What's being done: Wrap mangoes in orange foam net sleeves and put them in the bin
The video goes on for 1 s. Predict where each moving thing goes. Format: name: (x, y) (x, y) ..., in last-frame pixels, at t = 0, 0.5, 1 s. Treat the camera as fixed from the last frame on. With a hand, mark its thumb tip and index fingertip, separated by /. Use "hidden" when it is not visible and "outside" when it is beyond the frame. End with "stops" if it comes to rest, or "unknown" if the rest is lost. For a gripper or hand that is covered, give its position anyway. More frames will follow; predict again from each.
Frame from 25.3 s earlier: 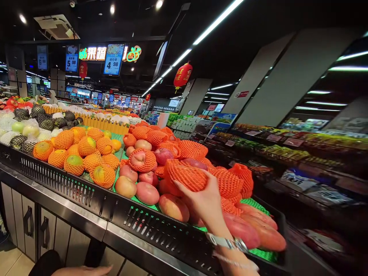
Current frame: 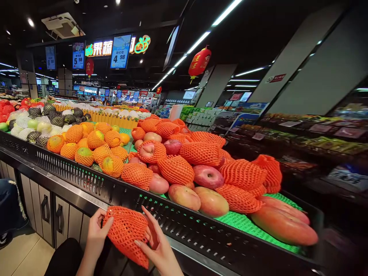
orange foam net sleeve: (128, 232) (120, 235) (132, 251)
left hand: (114, 218)/(111, 220) (103, 210)/(101, 223) (113, 235)/(121, 233)
right hand: (134, 236)/(139, 209) (128, 240)/(124, 220) (135, 235)/(127, 222)

